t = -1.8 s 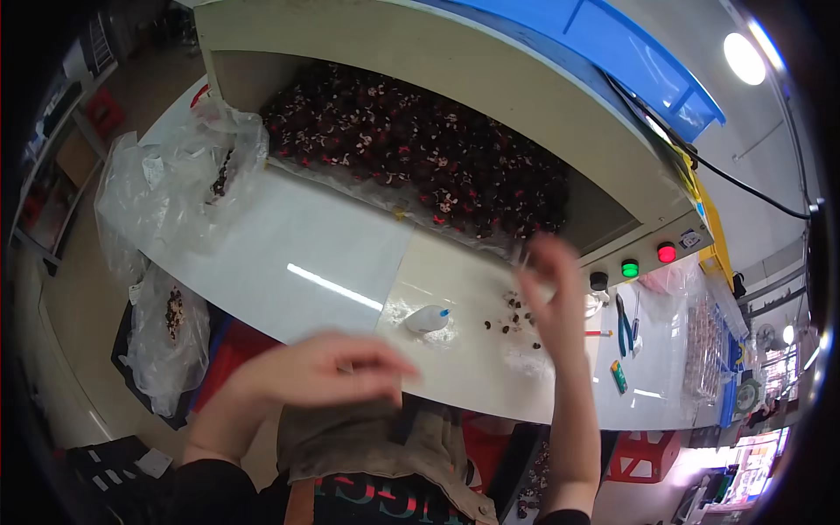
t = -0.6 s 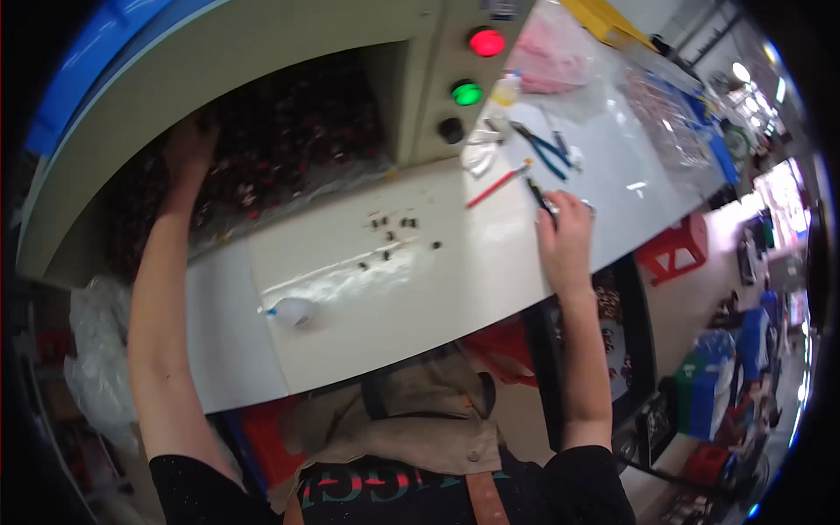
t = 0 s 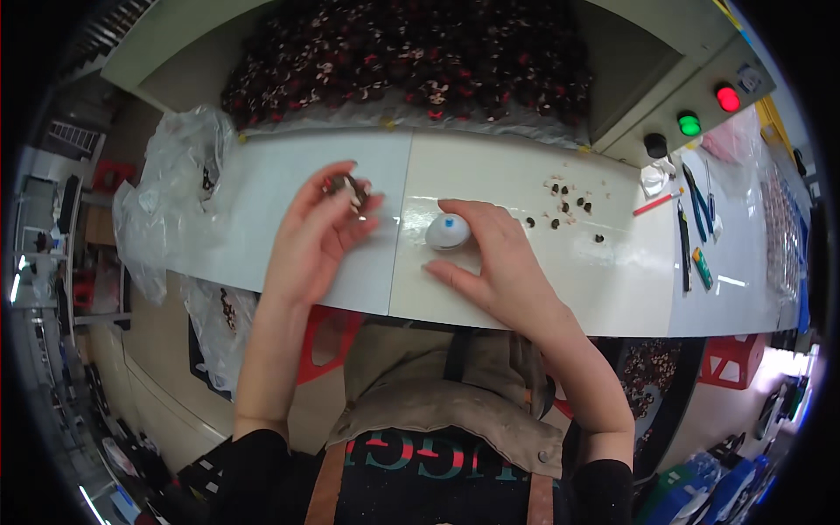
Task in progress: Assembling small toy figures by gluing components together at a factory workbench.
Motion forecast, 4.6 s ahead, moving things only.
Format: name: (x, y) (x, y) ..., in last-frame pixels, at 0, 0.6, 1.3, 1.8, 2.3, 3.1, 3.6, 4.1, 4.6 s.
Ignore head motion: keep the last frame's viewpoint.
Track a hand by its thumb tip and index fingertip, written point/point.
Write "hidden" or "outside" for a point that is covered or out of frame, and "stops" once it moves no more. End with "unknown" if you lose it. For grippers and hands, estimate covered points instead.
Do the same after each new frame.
small brown doll figure with red bow: (346, 192) (486, 274) (521, 280) (518, 280) (518, 286) (525, 290) (524, 302) stops
white glue bottle with blue tip: (448, 232) (643, 275) (657, 263) stops
left hand: (340, 189)/(346, 162) (482, 299)/(490, 238) (521, 312)/(528, 248) (517, 301)/(521, 250) (517, 314)/(519, 251) (529, 305)/(540, 259) (523, 308)/(532, 250) (527, 312)/(539, 254) (517, 308)/(539, 257)
right hand: (443, 266)/(452, 211) (626, 279)/(638, 262) (638, 302)/(651, 285) (531, 298)/(536, 269) (530, 304)/(538, 274) (535, 301)/(546, 269) (534, 312)/(532, 277) (539, 310)/(533, 277) (544, 318)/(537, 285)

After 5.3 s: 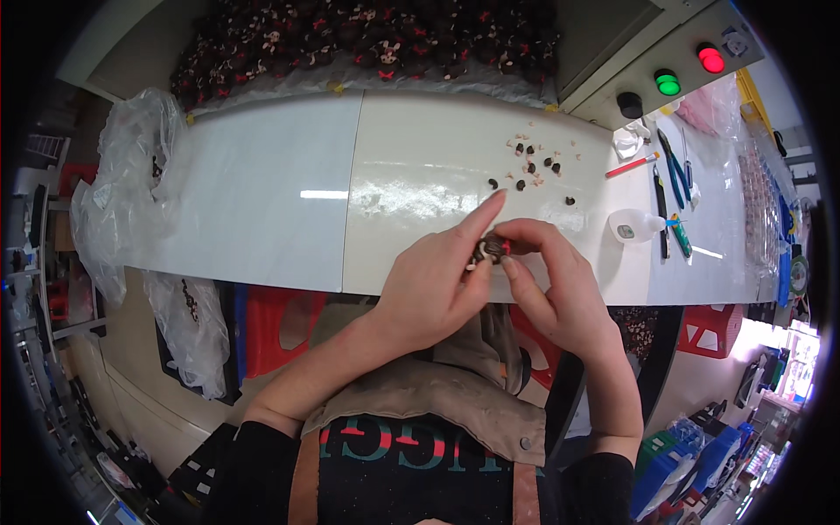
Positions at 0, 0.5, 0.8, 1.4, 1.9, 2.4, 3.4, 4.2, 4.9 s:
small brown doll figure with red bow: (490, 249) (468, 240) (462, 248) (461, 245) (462, 246) (455, 248) (454, 252) (463, 241) (468, 245)
left hand: (481, 270)/(494, 202) (457, 246)/(476, 212) (439, 240)/(468, 218) (435, 233)/(474, 214) (437, 236)/(472, 215) (432, 234)/(472, 219) (431, 239)/(465, 215) (446, 249)/(462, 209) (463, 265)/(465, 213)
right hand: (520, 269)/(508, 232) (654, 248)/(681, 230) (630, 226)/(654, 204) (626, 226)/(630, 212) stops

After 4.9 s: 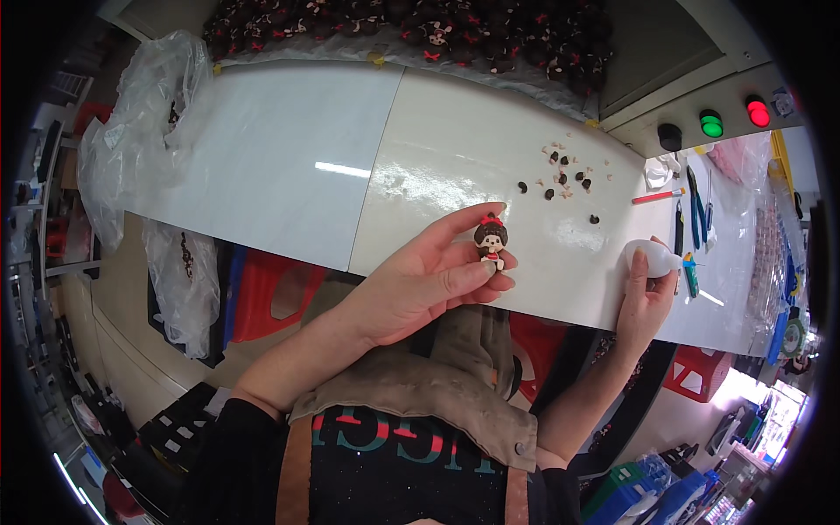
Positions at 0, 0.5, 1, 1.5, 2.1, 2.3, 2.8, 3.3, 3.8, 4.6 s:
small brown doll figure with red bow: (491, 243) (489, 245) (491, 265) (492, 273) (497, 260) (499, 259) (496, 256) (494, 253) (484, 251) (479, 245)
left hand: (484, 263)/(492, 209) (490, 273)/(493, 211) (505, 302)/(501, 243) (508, 306)/(501, 258) (497, 286)/(502, 223) (496, 285)/(503, 223) (492, 279)/(496, 218) (481, 262)/(497, 225) (460, 242)/(501, 230) (453, 246)/(490, 218)
right hand: (642, 253)/(652, 242) (642, 253)/(651, 243) (643, 253)/(650, 243) (653, 257)/(657, 247) (658, 258)/(662, 248) (657, 259)/(662, 249) (653, 256)/(659, 248) stops

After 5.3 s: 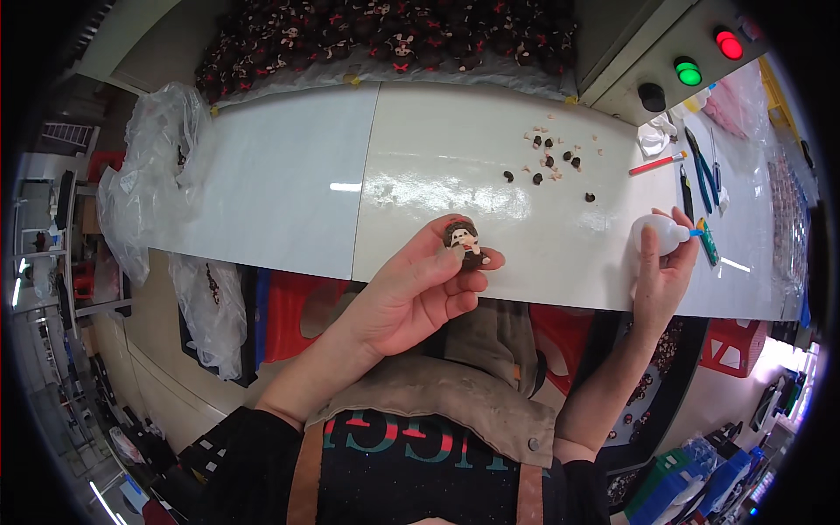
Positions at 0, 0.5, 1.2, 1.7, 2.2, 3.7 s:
small brown doll figure with red bow: (465, 245) (468, 248) (466, 250) (471, 252) (471, 252) (481, 256)
left hand: (447, 250)/(470, 224) (441, 249)/(471, 215) (449, 250)/(472, 212) (455, 254)/(478, 215) (454, 255)/(478, 222) (455, 247)/(494, 232)
right hand: (658, 228)/(673, 214) (502, 286)/(508, 253) (481, 275)/(489, 250) (492, 273)/(497, 254) (493, 270)/(500, 257) (704, 244)/(713, 224)

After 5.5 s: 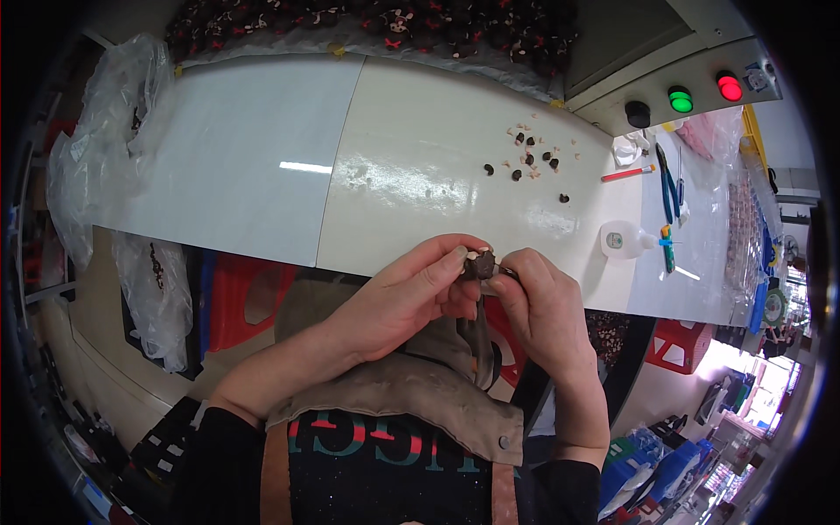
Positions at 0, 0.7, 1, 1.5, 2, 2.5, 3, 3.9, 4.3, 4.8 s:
slim black craft knife: (505, 272) (508, 272) (507, 272) (509, 274) (511, 276) (512, 276) (508, 275) (509, 276) (532, 276) (542, 279)

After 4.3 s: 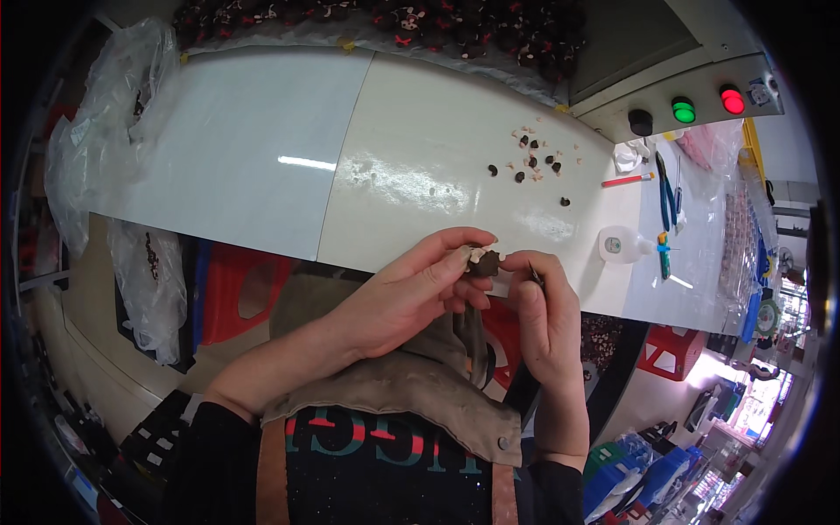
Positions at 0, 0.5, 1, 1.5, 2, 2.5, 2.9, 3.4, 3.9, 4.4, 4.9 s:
small brown doll figure with red bow: (483, 261) (485, 268) (474, 277) (474, 271) (474, 269) (475, 267) (475, 266) (475, 265) (474, 265) (473, 264) hidden
slim black craft knife: (535, 277) (540, 279) (520, 281) (499, 290) (495, 289) (495, 286) stops
left hand: (460, 251)/(490, 241) (462, 257)/(491, 242) (457, 264)/(480, 236) stops
right hand: (511, 284)/(512, 262) (510, 276)/(503, 268) (513, 286)/(507, 277) (487, 292)/(497, 285) (484, 291)/(495, 285) (486, 290)/(500, 287) (486, 285)/(500, 282) stops

